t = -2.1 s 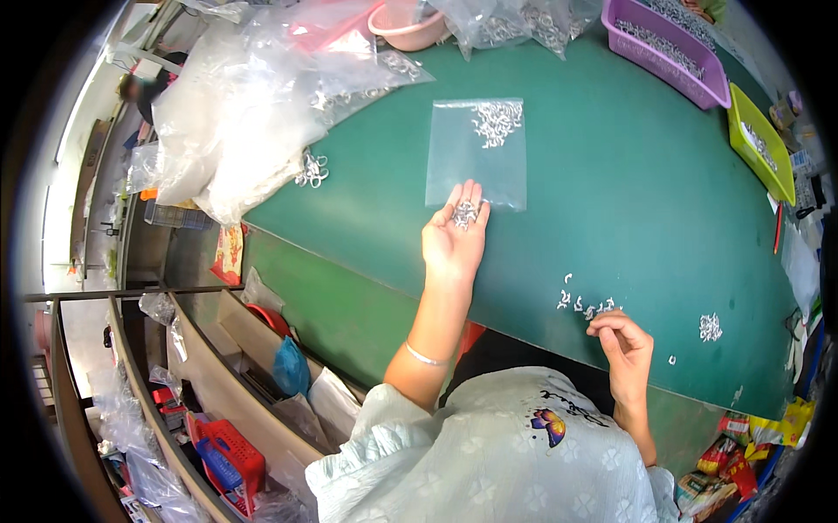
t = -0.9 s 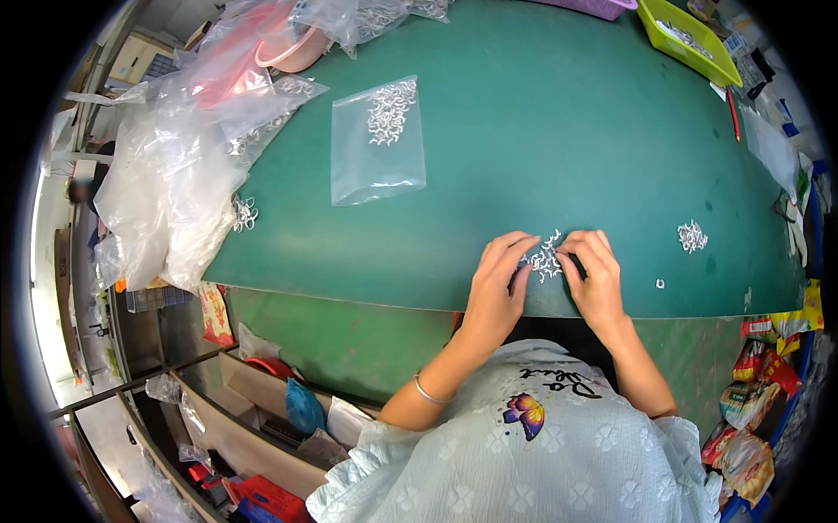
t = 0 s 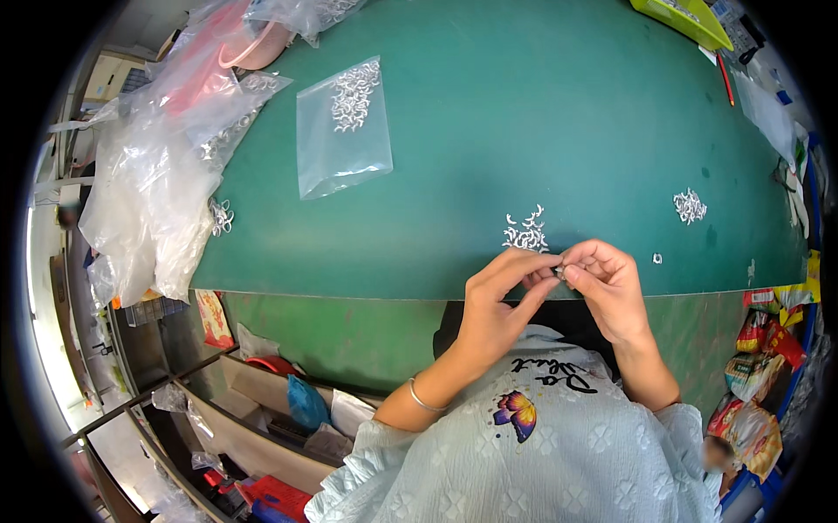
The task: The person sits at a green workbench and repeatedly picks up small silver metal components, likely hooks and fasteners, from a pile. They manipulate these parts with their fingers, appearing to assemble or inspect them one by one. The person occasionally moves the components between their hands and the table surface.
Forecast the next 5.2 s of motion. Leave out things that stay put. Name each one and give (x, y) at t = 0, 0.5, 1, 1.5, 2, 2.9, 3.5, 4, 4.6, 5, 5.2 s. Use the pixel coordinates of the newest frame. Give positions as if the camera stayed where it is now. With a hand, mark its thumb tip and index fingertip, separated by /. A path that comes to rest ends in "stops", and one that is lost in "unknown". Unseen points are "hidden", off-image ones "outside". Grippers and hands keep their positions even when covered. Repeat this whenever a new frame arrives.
small bunch of silver hooks: (557, 271) (560, 282) (542, 274) hidden hidden hidden hidden (519, 276) (514, 274) (511, 273) hidden
small silver hook: hidden hidden hidden hidden hidden (550, 221) (550, 225) (553, 270) (555, 279) (562, 266) (674, 204)
left hand: (548, 283)/(555, 256) (551, 289)/(553, 276) (534, 278)/(536, 275) (505, 271)/(517, 264) (514, 271)/(524, 261) (547, 287)/(546, 269) (519, 274)/(534, 272) (547, 282)/(546, 263) (547, 292)/(548, 273) (540, 282)/(542, 263) (523, 266)/(526, 248)
right hand: (567, 270)/(565, 261) (566, 288)/(565, 271) (583, 265)/(583, 251) (556, 235)/(541, 209) (551, 231)/(552, 218) (559, 277)/(559, 265) (559, 235)/(561, 217) (555, 276)/(557, 266) (559, 285)/(561, 273) (576, 269)/(580, 261) (675, 217)/(678, 215)

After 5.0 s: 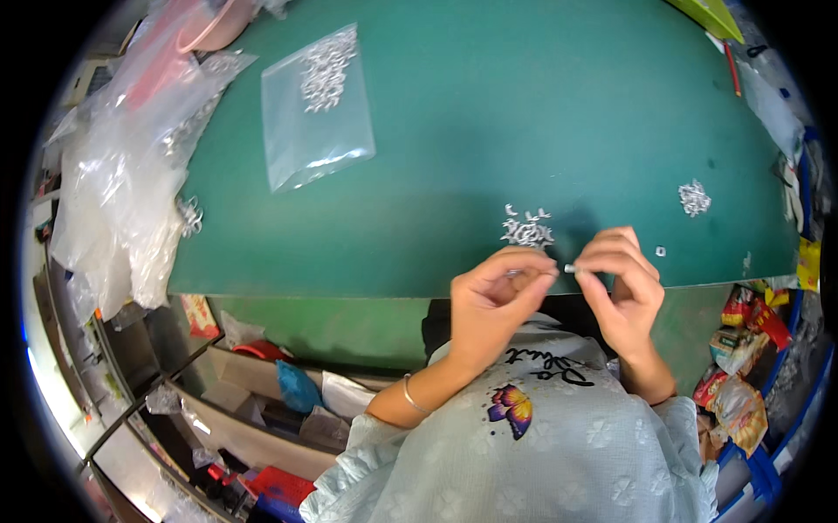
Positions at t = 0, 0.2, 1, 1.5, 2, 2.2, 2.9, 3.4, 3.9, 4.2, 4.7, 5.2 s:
small bunch of silver hooks: (513, 273) hidden hidden hidden hidden hidden hidden (530, 274) (530, 271) (530, 268) (530, 265) (548, 285)
small silver hook: (570, 268) (681, 196) hidden hidden hidden hidden hidden hidden hidden hidden hidden hidden
small silver hook: hidden hidden hidden (568, 227) (571, 217) (571, 217) (567, 228) (577, 262) (578, 277) (572, 273) hidden hidden
left hand: (543, 283)/(546, 262) (525, 263)/(528, 244) (513, 244)/(505, 229) (534, 257)/(532, 239) (557, 267)/(559, 243) (556, 277)/(563, 256) (514, 273)/(523, 272) (560, 277)/(562, 255) (578, 286)/(580, 270) (572, 282)/(573, 265) (557, 261)/(557, 249) (547, 272)/(555, 270)
right hand: (582, 267)/(587, 260) (680, 208)/(684, 207) (551, 241)/(552, 223) (573, 223)/(566, 215) (575, 261)/(580, 238) (576, 270)/(592, 245) (571, 247)/(577, 223) (583, 258)/(581, 240) (595, 263)/(583, 259) (573, 244)/(578, 224) (585, 238)/(582, 235) (563, 231)/(569, 211)

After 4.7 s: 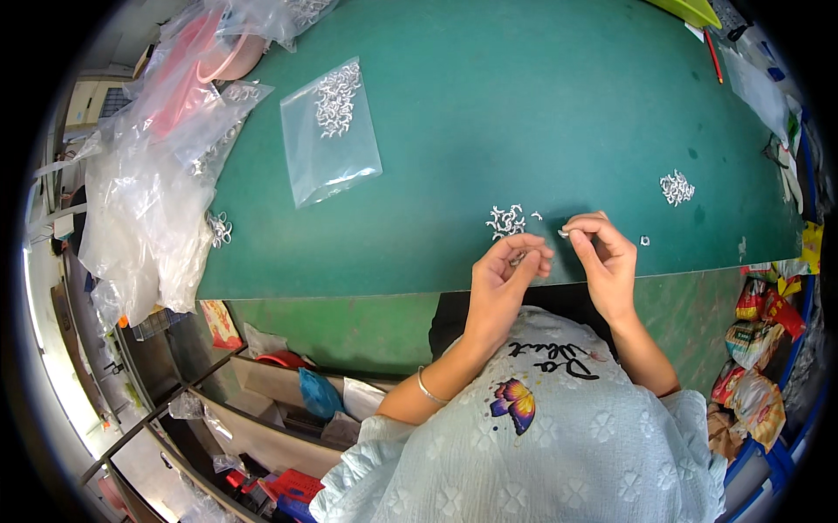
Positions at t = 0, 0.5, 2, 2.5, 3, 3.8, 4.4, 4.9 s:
small bunch of silver hooks: (519, 259) (533, 275) (503, 273) (504, 273) (506, 272) (506, 275) (505, 271) hidden
small silver hook: hidden hidden hidden (536, 228) (541, 257) (548, 268) (554, 257) hidden
left hand: (541, 254)/(542, 244) (532, 264)/(539, 261) (497, 262)/(503, 263) (501, 249)/(507, 243) (535, 266)/(540, 258) (540, 277)/(539, 265) (539, 268)/(540, 248) (502, 243)/(508, 232)
right hand: (567, 234)/(565, 231) (549, 228)/(551, 210) (533, 245)/(533, 219) (543, 231)/(543, 225) (545, 260)/(543, 252) (551, 271)/(556, 262) (571, 251)/(574, 242) (623, 214)/(627, 199)

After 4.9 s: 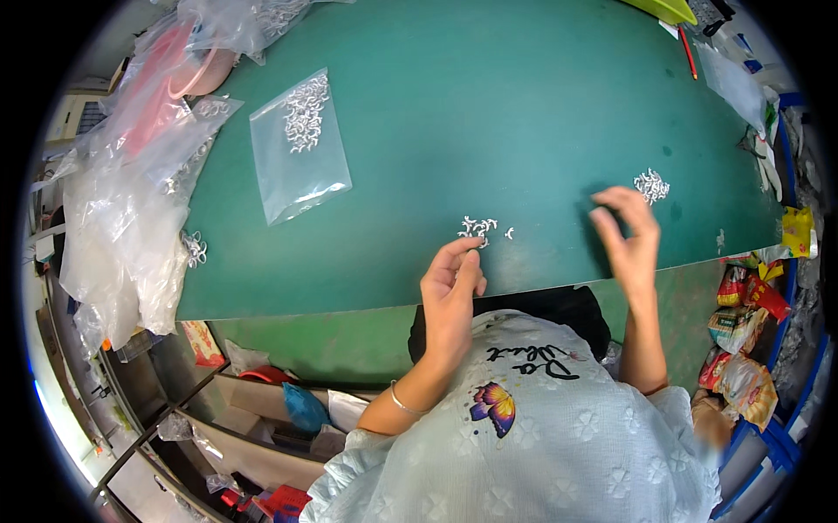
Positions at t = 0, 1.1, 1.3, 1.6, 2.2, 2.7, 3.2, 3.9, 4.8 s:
small silver hook: hidden hidden hidden hidden (512, 231) (512, 231) (512, 231) (512, 257) (496, 266)
left hand: (476, 252)/(481, 241) (476, 260)/(466, 247) (474, 258)/(461, 246) (475, 256)/(464, 245) (509, 272)/(503, 257) (513, 281)/(510, 264) (455, 253)/(461, 266) (509, 267)/(508, 251) (488, 267)/(492, 264)
right hand: (598, 216)/(601, 201) (502, 232)/(497, 214) (502, 229)/(498, 214) (502, 242)/(501, 224) (518, 262)/(517, 244) (525, 277)/(530, 263) (524, 238)/(524, 216) (523, 256)/(519, 239) (510, 249)/(504, 223)

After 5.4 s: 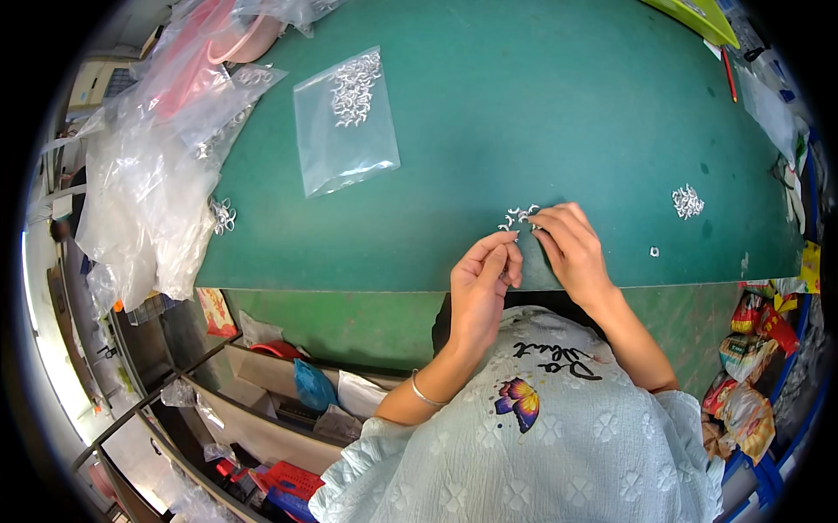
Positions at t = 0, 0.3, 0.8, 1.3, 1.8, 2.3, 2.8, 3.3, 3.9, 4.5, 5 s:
small bunch of silver hooks: hidden (497, 258) (508, 266) (499, 252) (516, 263) (513, 276) (516, 269) (502, 260) (509, 270) (511, 280) (493, 271)
small silver hook: (533, 208) (533, 208) (533, 208) (533, 208) (533, 208) (533, 208) (533, 208) (536, 244) (546, 259) (553, 267) (653, 197)
left hand: (503, 248)/(516, 238) (518, 248)/(521, 230) (539, 261)/(539, 252) (512, 249)/(519, 239) (541, 256)/(546, 250) (545, 271)/(543, 262) (515, 260)/(522, 260) (535, 257)/(531, 237) (537, 265)/(540, 252) (544, 280)/(544, 264) (523, 267)/(521, 254)
right hand: (539, 233)/(536, 218) (548, 237)/(548, 217) (558, 250)/(554, 238) (547, 230)/(545, 212) (555, 255)/(554, 231) (558, 258)/(562, 240) (546, 216)/(546, 197) (544, 245)/(544, 221) (554, 263)/(559, 238) (557, 267)/(564, 241) (661, 201)/(669, 190)

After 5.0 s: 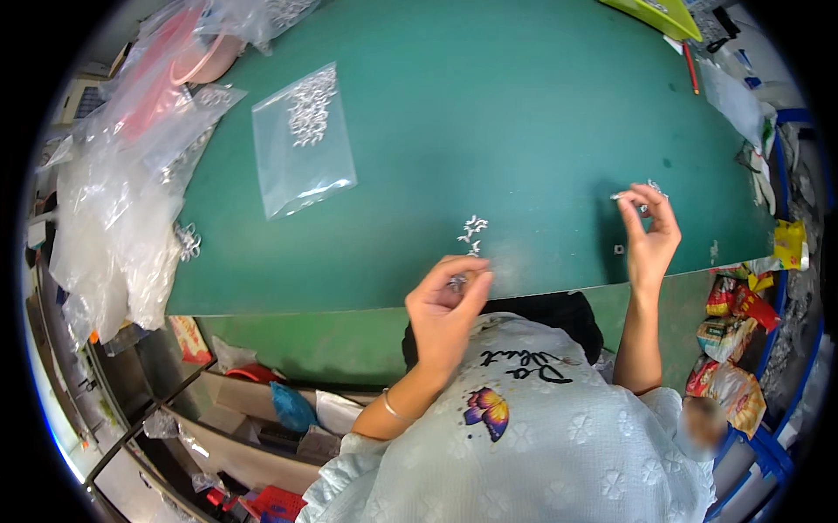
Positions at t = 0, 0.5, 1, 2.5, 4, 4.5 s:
small bunch of silver hooks: (456, 282) (431, 276) (437, 275) (470, 272) (495, 288) (492, 289)
left hand: (486, 277)/(483, 264) (447, 258)/(452, 247) (457, 260)/(460, 249) (493, 260)/(496, 249) (528, 285)/(530, 270) (492, 279)/(501, 275)
right hand: (624, 200)/(632, 188) (517, 237)/(517, 208) (505, 218)/(504, 206) (530, 249)/(533, 232) (541, 280)/(551, 260) (520, 239)/(523, 217)

